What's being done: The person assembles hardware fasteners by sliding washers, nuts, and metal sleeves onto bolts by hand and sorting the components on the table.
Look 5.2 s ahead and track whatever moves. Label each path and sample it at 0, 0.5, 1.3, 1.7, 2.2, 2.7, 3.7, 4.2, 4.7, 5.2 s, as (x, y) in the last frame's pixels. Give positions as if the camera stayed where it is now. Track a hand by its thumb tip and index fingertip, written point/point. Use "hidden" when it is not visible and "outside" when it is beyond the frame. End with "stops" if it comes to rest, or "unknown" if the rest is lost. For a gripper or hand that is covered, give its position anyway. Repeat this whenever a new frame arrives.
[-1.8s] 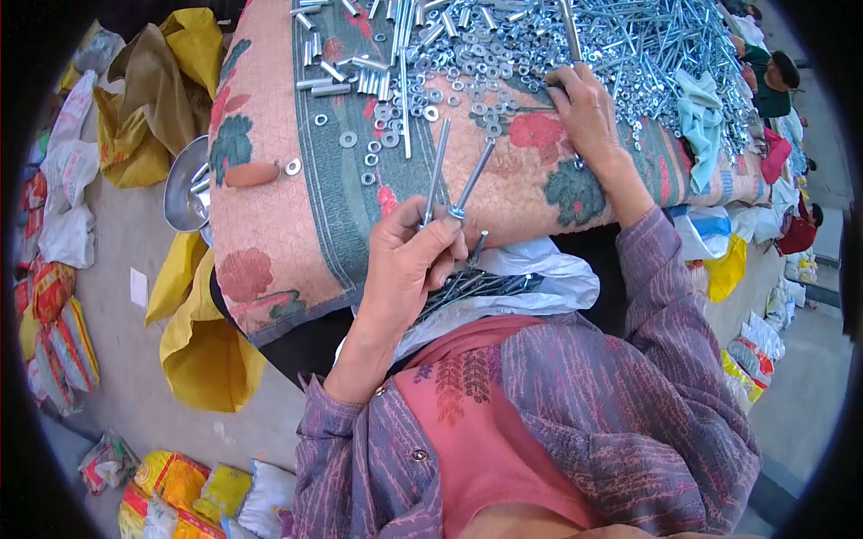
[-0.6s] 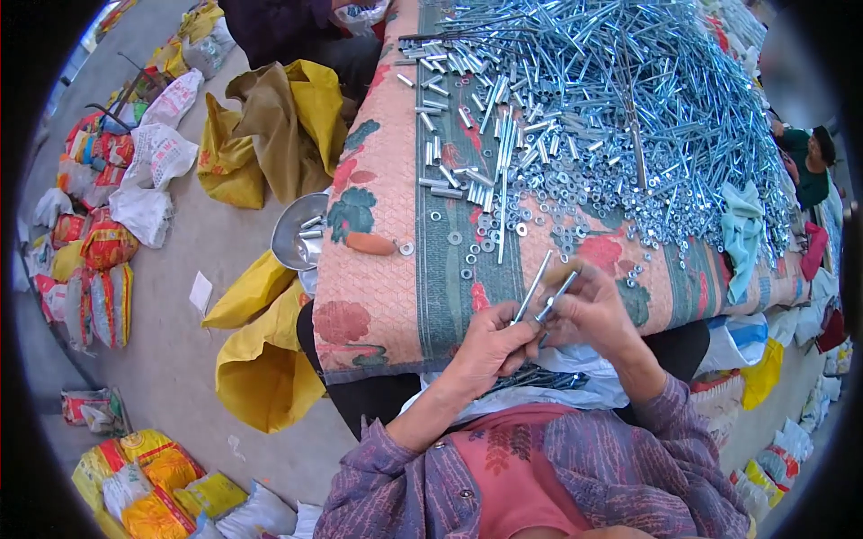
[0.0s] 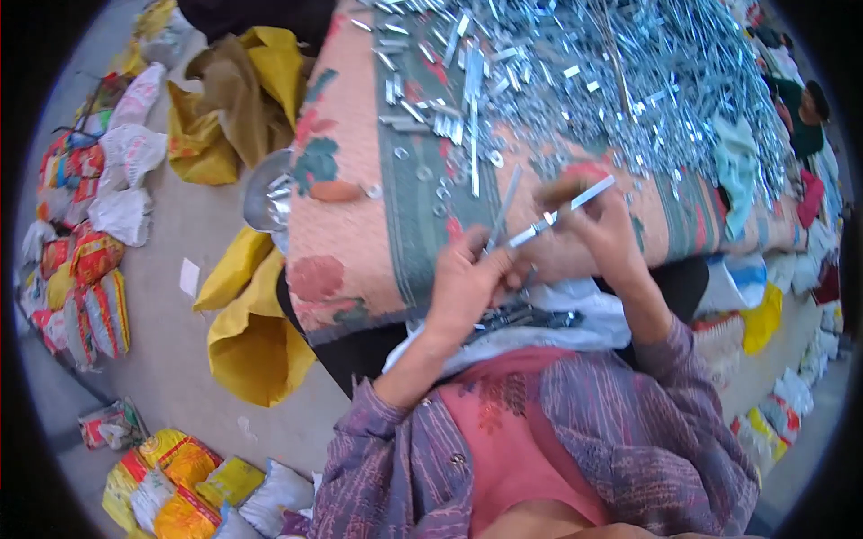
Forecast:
long steel bolt with sleeve: (556, 216) (547, 212) (573, 228) (577, 279) hidden hidden hidden hidden hidden hidden
long steel bolt with sleeve: (503, 212) (491, 210) (521, 223) (527, 229) (558, 300) (495, 217) (538, 235) (532, 235) (535, 235) (549, 245)
left hand: (514, 245)/(511, 256) (506, 243)/(502, 250) (530, 261)/(521, 267) (527, 263)/(526, 255) (546, 326)/(549, 323) (495, 246)/(515, 233) (515, 268)/(520, 264) (516, 264)/(522, 258) (517, 262)/(521, 268) (529, 268)/(528, 275)
right hand: (558, 209)/(557, 199) (591, 194)/(562, 184) (565, 234)/(551, 229) (568, 289)/(562, 288) (549, 182)/(562, 176) (567, 185)/(564, 180) (572, 204)/(565, 198) (574, 223)/(570, 200) (618, 160)/(619, 153) (582, 205)/(576, 196)

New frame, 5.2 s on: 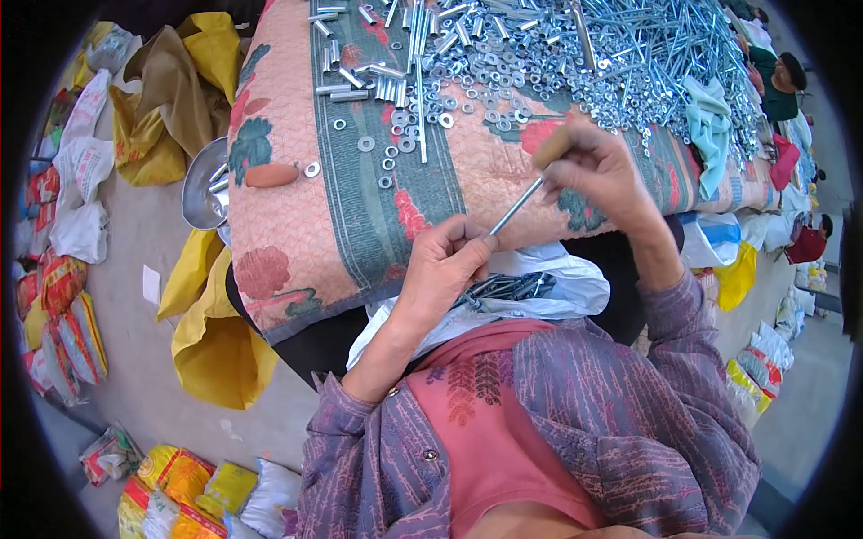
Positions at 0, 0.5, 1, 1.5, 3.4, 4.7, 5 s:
long steel bolt with sleeve: (512, 212) (520, 188) (504, 197) (491, 189) (473, 300) hidden hidden
bunch of long steel bolts: hidden hidden hidden hidden hidden (412, 143) (426, 155)
left hand: (491, 238)/(491, 246) (477, 216)/(475, 193) (471, 235)/(479, 248) (471, 240)/(475, 253) (372, 191)/(371, 177) (402, 157)/(407, 147) (412, 165)/(417, 154)
right hand: (548, 166)/(541, 157) (511, 205)/(501, 181) (530, 195)/(510, 175) (526, 196)/(497, 172) (485, 295)/(467, 278) (463, 126)/(421, 117) (470, 149)/(436, 136)

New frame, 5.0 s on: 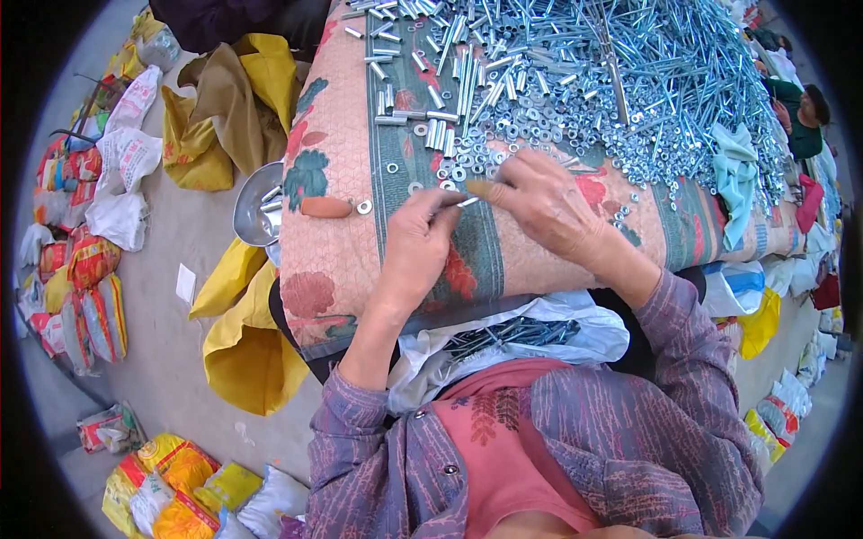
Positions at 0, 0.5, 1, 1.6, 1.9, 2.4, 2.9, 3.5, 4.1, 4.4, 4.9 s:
bunch of long steel bolts: (468, 202) (457, 180) (390, 121) (440, 106) (411, 102) (426, 131) (415, 148) (483, 123) (433, 131) (430, 135) (468, 140)
few long steel bolts: hidden hidden hidden hidden (523, 32) (514, 143) (507, 153) (545, 129) (510, 162) (536, 153) (567, 119)
left hand: (455, 211)/(460, 200) (411, 176)/(422, 175) (415, 153)/(430, 161) (439, 141)/(426, 134) (418, 134)/(416, 137) (430, 168)/(440, 168) (461, 192)/(459, 192) (460, 142)/(451, 132) (456, 138)/(471, 165) (461, 140)/(474, 167) (496, 156)/(500, 175)
right hand: (509, 199)/(478, 186) (480, 176)/(472, 170) (466, 75)/(447, 71) (486, 74)/(473, 70) (508, 22)/(504, 10) (524, 174)/(504, 163) (499, 175)/(488, 181) (540, 148)/(522, 128) (504, 190)/(490, 165) (528, 150)/(500, 154) (550, 138)/(528, 133)

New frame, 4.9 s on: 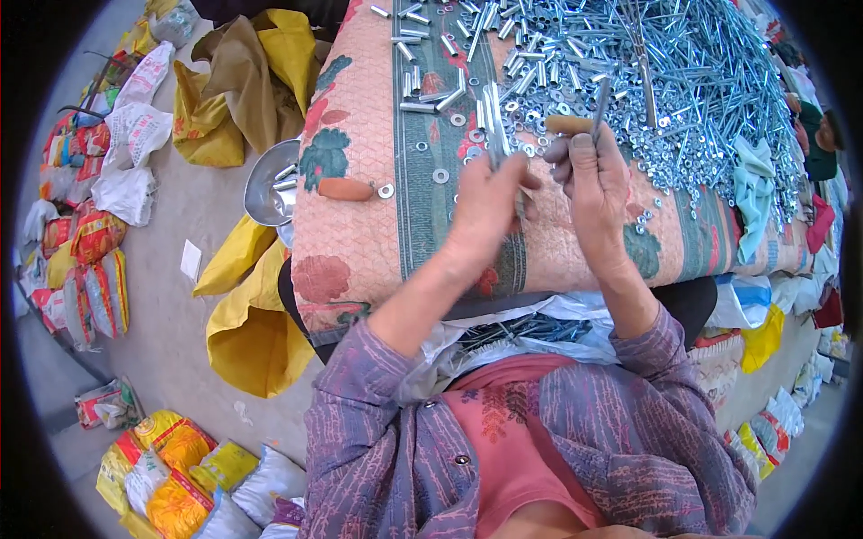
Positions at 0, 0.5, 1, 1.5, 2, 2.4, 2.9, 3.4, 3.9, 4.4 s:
bunch of long steel bolts: (495, 131) (466, 96) (452, 145) (475, 164) (487, 219) (475, 229) (490, 233) (506, 246) (510, 248) (515, 259)
few long steel bolts: (599, 119) (529, 165) (515, 202) (529, 203) hidden hidden hidden hidden hidden hidden
long steel bolt with sleeve: hidden hidden hidden hidden hidden hidden (518, 212) (543, 232) (552, 239) (554, 261)
long steel bolt with sleeve: hidden hidden hidden hidden hidden hidden hidden (527, 225) (532, 229) (542, 244)
left hand: (523, 149)/(525, 169) (497, 125)/(488, 129) (490, 160)/(484, 166) (516, 177)/(515, 186) (498, 216)/(514, 216) (495, 250)/(509, 243) (510, 261)/(517, 259) (529, 272)/(530, 272) (528, 276)/(526, 274) (522, 288)/(518, 283)
right hand: (580, 135)/(558, 128) (548, 179)/(529, 149) (525, 198)/(498, 168) (551, 185)/(541, 155) (546, 158)/(535, 138) (576, 157)/(573, 148) (576, 178)/(576, 170) (590, 176)/(586, 171) (583, 202)/(581, 195) (595, 225)/(588, 220)

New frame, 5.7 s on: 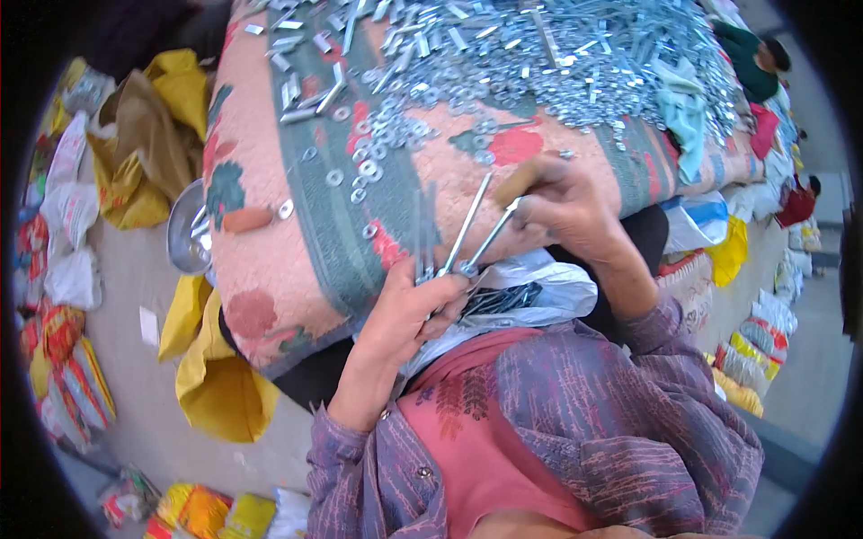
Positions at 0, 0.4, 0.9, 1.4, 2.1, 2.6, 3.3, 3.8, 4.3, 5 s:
bunch of long steel bolts: (437, 243) (401, 240) (401, 235) (412, 239) (452, 246) (395, 228) (388, 226) (407, 233) (420, 233) (400, 242)
long steel bolt with sleeve: (489, 240) (473, 216) (483, 201) (500, 213) (506, 219) hidden hidden hidden hidden hidden
long steel bolt with sleeve: (467, 225) (423, 215) (410, 199) (429, 214) (417, 210) (409, 207) (406, 195) (437, 208) (453, 217) (432, 221)
left hand: (466, 285)/(467, 278) (427, 264)/(428, 265) (434, 251)/(426, 249) (446, 259)/(442, 264) (452, 274)/(436, 271) (425, 262)/(428, 237) (409, 246)/(422, 238) (430, 253)/(437, 249) (440, 263)/(442, 262) (429, 266)/(429, 265)
right hand: (514, 211)/(502, 200) (477, 228)/(470, 218) (484, 192)/(465, 179) (514, 180)/(482, 180) (480, 238)/(477, 248) (493, 159)/(497, 150) (436, 134)/(432, 124) (462, 150)/(449, 142) (474, 167)/(467, 164) (500, 106)/(507, 102)

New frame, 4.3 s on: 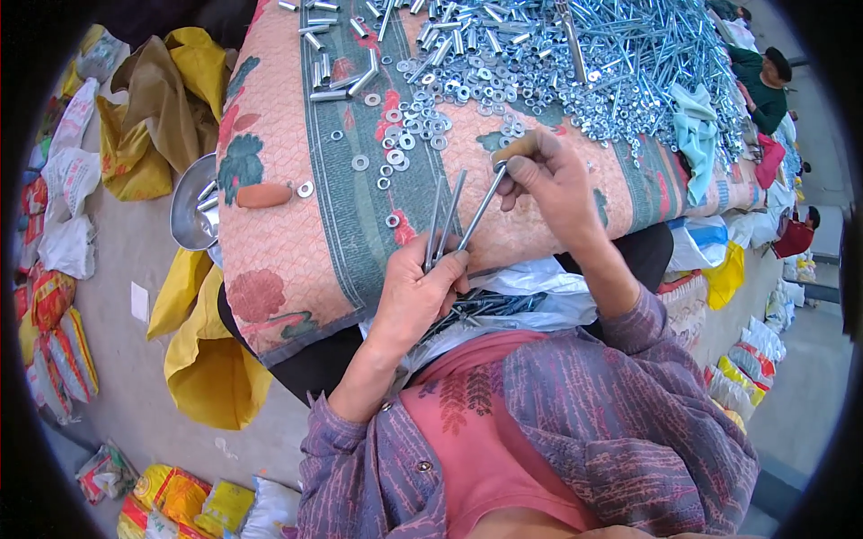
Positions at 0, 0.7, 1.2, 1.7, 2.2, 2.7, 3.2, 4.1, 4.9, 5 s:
bunch of long steel bolts: (446, 222) (427, 228) (426, 234) (430, 227) (433, 231) (443, 220) (448, 218) (436, 216) (423, 211) (410, 207)
long steel bolt with sleeve: (481, 210) (461, 212) (461, 211) (464, 206) (470, 207) (489, 216) (500, 218) (512, 204) (506, 203) (488, 190)
left hand: (464, 254)/(465, 254) (454, 256)/(453, 255) (455, 251)/(451, 251) (456, 250)/(454, 251) (458, 250)/(455, 254) (465, 257)/(461, 262) (471, 258)/(476, 264) (468, 245)/(465, 252) (463, 246)/(458, 251) (450, 242)/(445, 245)
right hand: (509, 164)/(502, 160) (532, 110)/(538, 106) (532, 109)/(538, 99) (547, 111)/(542, 102) (558, 119)/(557, 101) (526, 183)/(513, 169) (517, 202)/(501, 178) (507, 208)/(499, 194) (532, 181)/(501, 162) (533, 180)/(501, 166)

